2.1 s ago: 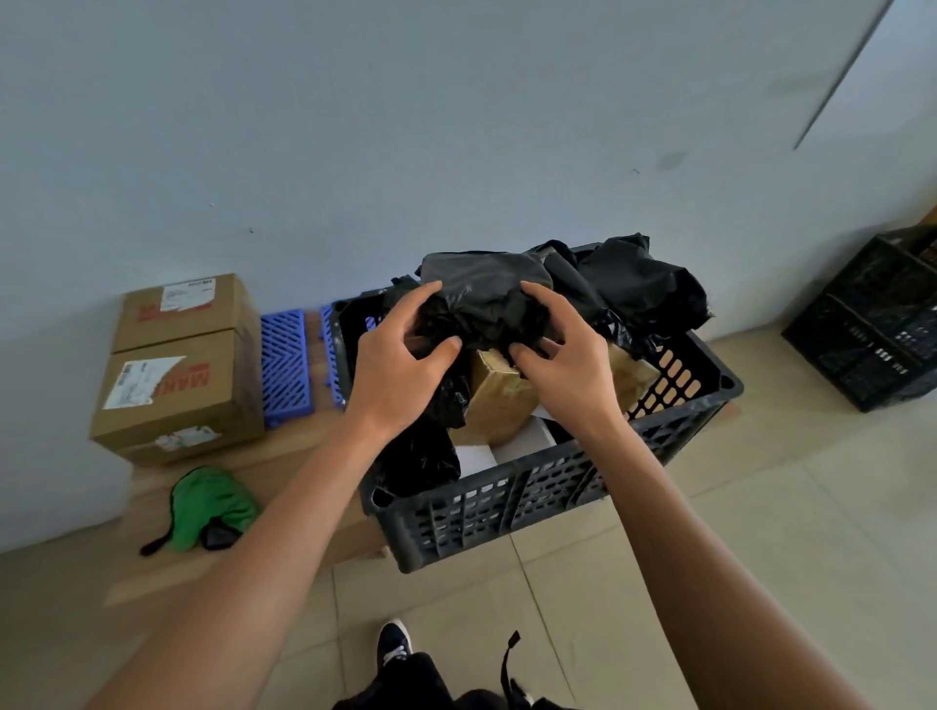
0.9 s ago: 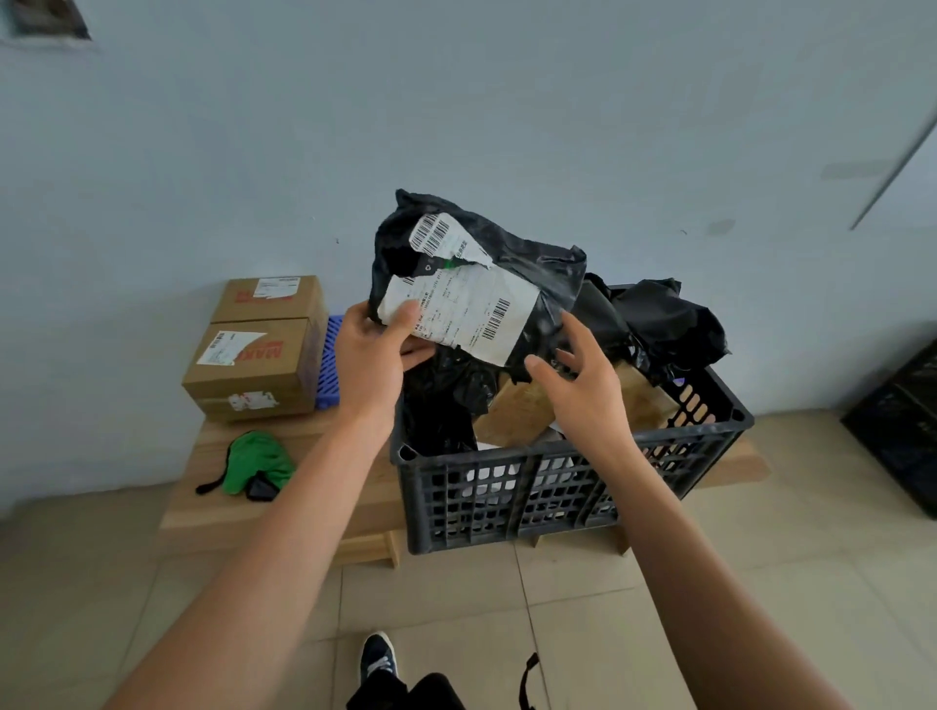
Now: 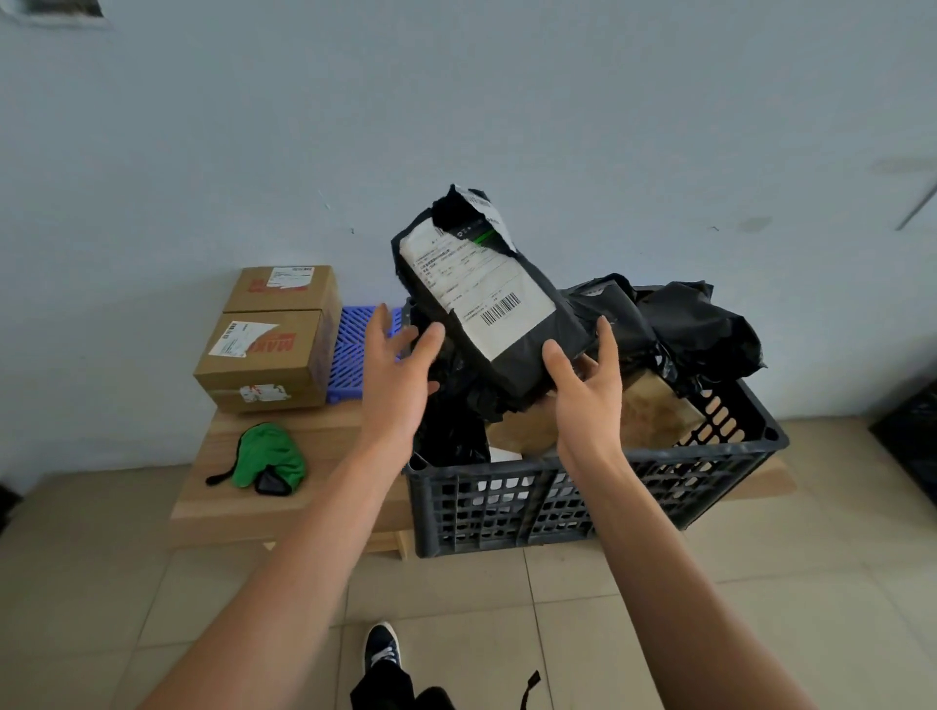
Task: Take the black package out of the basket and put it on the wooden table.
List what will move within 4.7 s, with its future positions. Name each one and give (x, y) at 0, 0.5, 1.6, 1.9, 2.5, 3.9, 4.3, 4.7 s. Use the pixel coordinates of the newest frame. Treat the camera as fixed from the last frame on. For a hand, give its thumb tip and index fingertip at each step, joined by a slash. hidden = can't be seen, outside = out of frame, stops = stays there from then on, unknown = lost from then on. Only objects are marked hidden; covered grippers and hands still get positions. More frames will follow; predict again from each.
black package with torn label: (488, 300) (457, 284) (414, 238) (408, 248) (393, 263) (413, 321) (413, 320) (412, 301)
left hand: (438, 326)/(385, 301) (379, 293)/(331, 259) (370, 251)/(359, 232) (379, 252)/(357, 243) (392, 285)/(368, 264) (403, 340)/(400, 329) (404, 340)/(400, 328) (395, 301)/(393, 295)
right hand: (544, 342)/(599, 314) (520, 313)/(558, 287) (459, 240)/(465, 229) (450, 257)/(459, 248) (424, 261)/(439, 261) (441, 335)/(424, 328) (441, 334)/(427, 330) (436, 285)/(431, 282)

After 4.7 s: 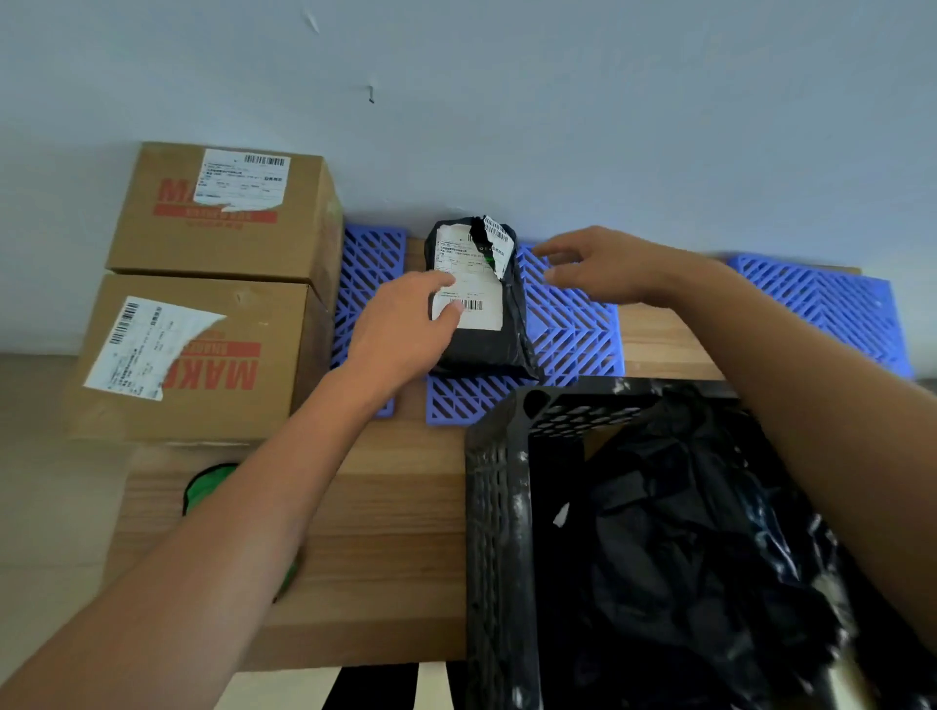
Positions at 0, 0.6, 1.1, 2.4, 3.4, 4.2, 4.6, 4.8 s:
left hand: (459, 299)/(450, 272) (653, 397)/(662, 347) outside outside outside outside outside outside
right hand: (550, 279)/(532, 254) (760, 420)/(732, 358) outside outside outside outside outside outside

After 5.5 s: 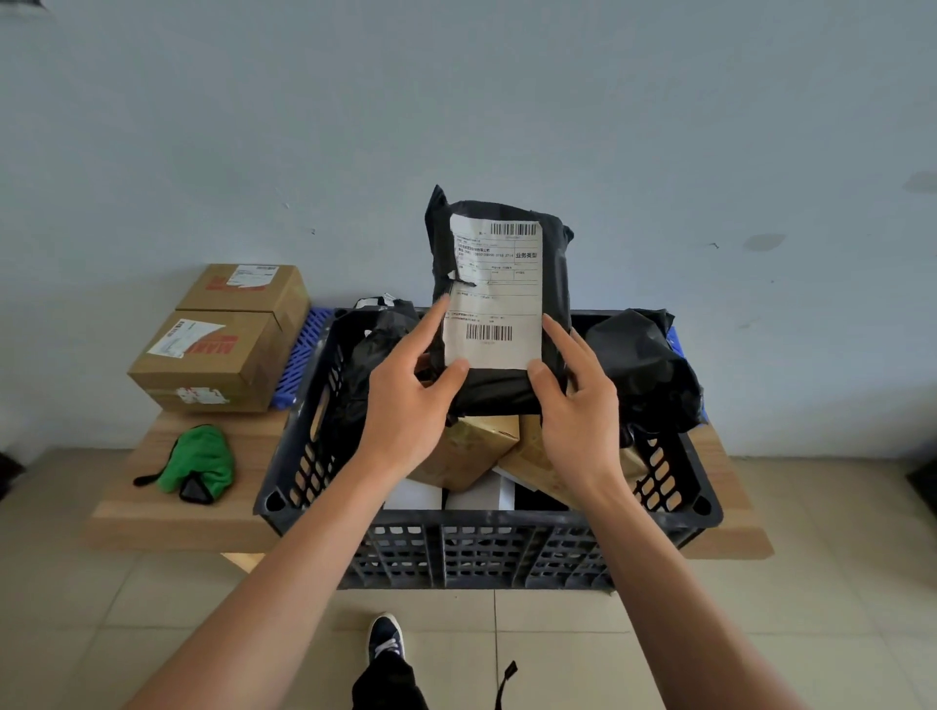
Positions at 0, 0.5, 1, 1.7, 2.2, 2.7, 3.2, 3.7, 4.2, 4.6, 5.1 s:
black package with white label: (498, 300) (428, 218) (403, 222) (419, 296) (424, 313) (425, 319) (427, 324) (434, 310) stops
left hand: (460, 362)/(444, 295) (400, 267)/(406, 231) (377, 253)/(385, 231) (408, 319)/(413, 304) (414, 338)/(418, 322) (401, 335)/(406, 322) (401, 349)/(407, 341) (391, 335)/(395, 329) (373, 274)/(381, 266) (422, 260)/(435, 245) (563, 329)/(574, 308)
right hand: (537, 361)/(544, 314) (462, 262)/(463, 227) (436, 246)/(427, 227) (447, 311)/(435, 302) (452, 338)/(443, 323) (454, 344)/(444, 325) (467, 346)/(446, 333) (454, 333)/(447, 325) (443, 268)/(437, 259) (492, 262)/(483, 249) (641, 329)/(635, 303)

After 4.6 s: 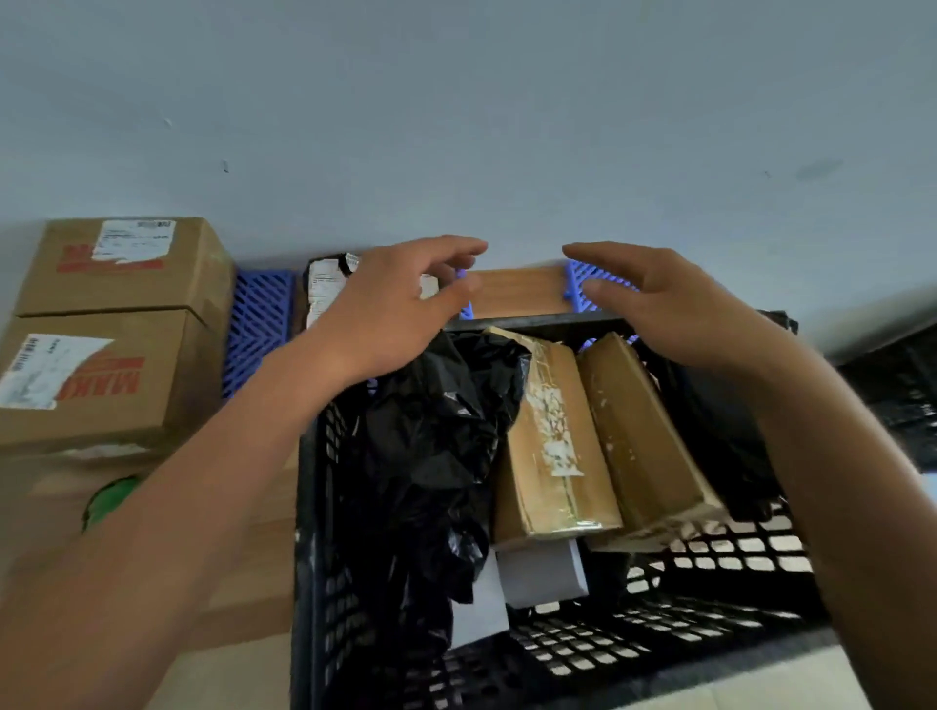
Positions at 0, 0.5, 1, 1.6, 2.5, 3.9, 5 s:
small black package with white label: (725, 425) (725, 425) (749, 408) (739, 404) (698, 415) (670, 417) (661, 439)
left hand: (473, 277)/(485, 244) (724, 405)/(721, 357) (767, 444)/(742, 386) (773, 462)/(749, 407) (732, 426)/(691, 373) (677, 488)/(683, 401) (686, 414)/(687, 331)
right hand: (590, 279)/(562, 246) (828, 393)/(807, 344) (828, 459)/(838, 397) (830, 456)/(813, 414) (791, 476)/(780, 416) (754, 466)/(750, 415) (772, 434)/(764, 396)

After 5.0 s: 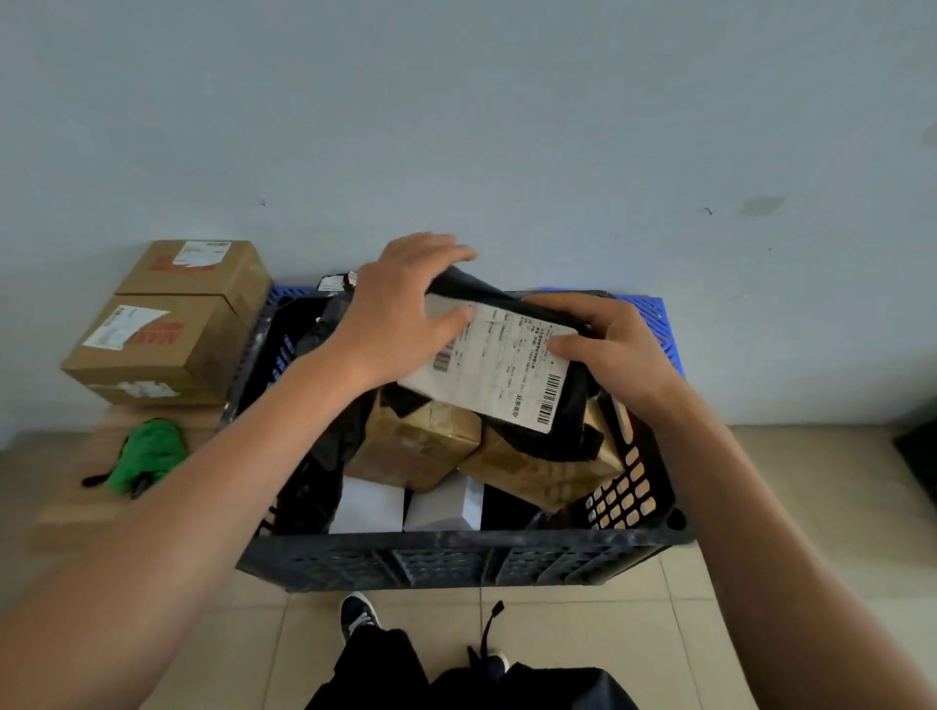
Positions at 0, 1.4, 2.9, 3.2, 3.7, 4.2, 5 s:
small black package with white label: (501, 363) (459, 267) (323, 259) (333, 284) (341, 296) (334, 290) (314, 270)
left hand: (468, 309)/(469, 252) (419, 278)/(414, 252) (296, 278)/(295, 255) (306, 301)/(306, 278) (319, 314)/(324, 296) (313, 301)/(314, 288) (300, 277)/(307, 260)
right hand: (554, 341)/(529, 301) (487, 295)/(508, 243) (340, 265)/(330, 251) (351, 296)/(341, 280) (363, 309)/(351, 294) (346, 295)/(347, 285) (345, 262)/(328, 252)

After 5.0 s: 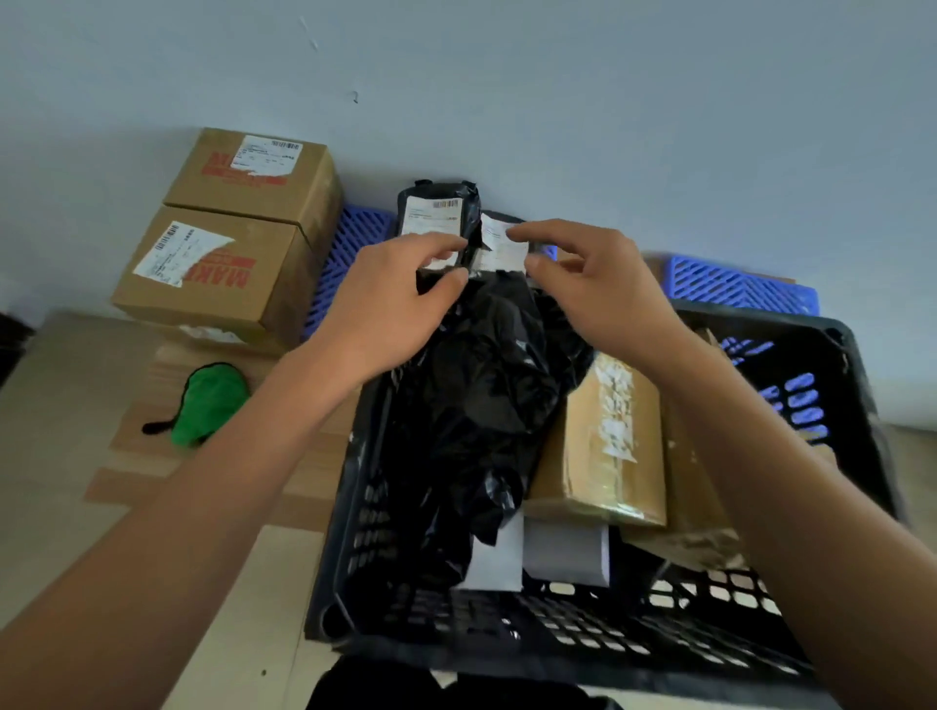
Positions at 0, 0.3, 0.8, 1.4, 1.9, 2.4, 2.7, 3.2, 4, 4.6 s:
glossy black package with slit label: (476, 381) (496, 387) (486, 387) (485, 366) (523, 359) (508, 281) (582, 289) (657, 281) (587, 130) (517, 181)
left hand: (461, 265)/(463, 233) (483, 356)/(480, 312) (491, 419)/(474, 364) (477, 445)/(444, 348) (494, 428)/(465, 324) (479, 358)/(436, 266) (545, 354)/(522, 282) (600, 340)/(509, 232) (534, 164)/(550, 119) (478, 205)/(493, 180)
right hand: (532, 255)/(506, 233) (560, 349)/(542, 313) (546, 390)/(506, 361) (550, 358)/(529, 336) (628, 308)/(603, 284) (674, 355)/(686, 262) (711, 373)/(721, 271) (752, 355)/(761, 287) (652, 171)/(633, 139) (559, 204)/(539, 184)

